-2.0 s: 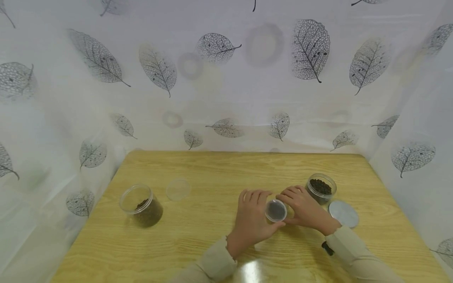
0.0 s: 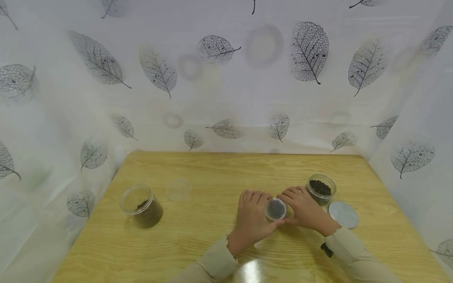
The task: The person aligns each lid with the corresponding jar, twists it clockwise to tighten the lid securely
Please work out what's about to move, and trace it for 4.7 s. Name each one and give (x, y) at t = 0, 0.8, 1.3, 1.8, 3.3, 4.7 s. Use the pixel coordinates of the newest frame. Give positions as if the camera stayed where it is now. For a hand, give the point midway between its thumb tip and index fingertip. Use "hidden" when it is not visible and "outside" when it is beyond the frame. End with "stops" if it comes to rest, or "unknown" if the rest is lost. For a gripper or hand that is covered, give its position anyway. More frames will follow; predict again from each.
small narrow clear jar with dark contents: (275, 211) (275, 212) (274, 212) hidden (277, 207) (247, 164)
small clear plastic lid: (276, 209) (276, 210) (276, 210) (276, 211) (278, 204) (247, 152)
left hand: (279, 211) (278, 212) (278, 213) (278, 213) (269, 203) (243, 161)

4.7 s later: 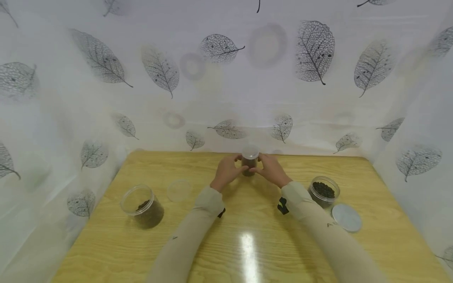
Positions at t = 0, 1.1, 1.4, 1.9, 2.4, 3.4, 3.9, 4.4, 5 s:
left hand: (246, 162) (244, 162) (244, 162) (248, 171) (258, 189) (269, 205) (286, 193) (310, 187) (318, 187)
right hand: (251, 164) (249, 164) (250, 163) (260, 174) (271, 193) (315, 208) (335, 206) (345, 204) (346, 205)

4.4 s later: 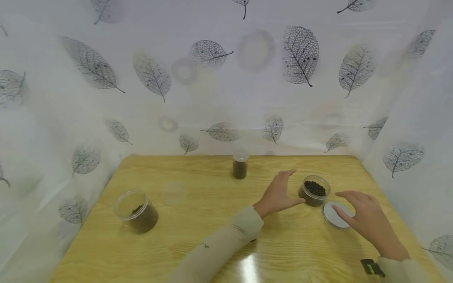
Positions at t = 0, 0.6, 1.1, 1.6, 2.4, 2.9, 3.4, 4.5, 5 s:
left hand: (300, 185) (309, 186) (316, 187) (316, 187) (313, 187) (316, 187) (313, 188) stops
right hand: (334, 201) (336, 203) (334, 209) (332, 214) stops

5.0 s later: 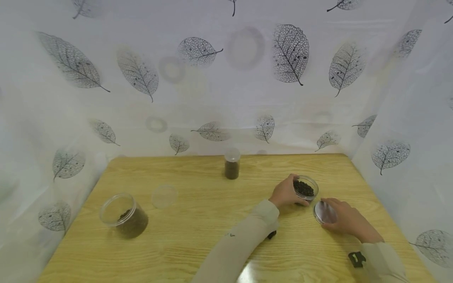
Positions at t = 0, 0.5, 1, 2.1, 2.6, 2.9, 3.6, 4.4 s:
short wide clear jar with dark contents: (304, 189) (298, 188) (290, 188) (267, 195) (255, 200) (247, 203) (239, 210) (237, 212)
silver metal lid: (326, 213) (324, 209) (321, 204) (308, 201) (305, 201) (302, 202) (290, 201) (259, 206)
left hand: (305, 190) (300, 189) (291, 189) (267, 197) (255, 202) (247, 206) (239, 213) (237, 215)
right hand: (322, 214) (320, 209) (318, 203) (303, 201) (300, 201) (297, 201) (285, 202) (254, 207)

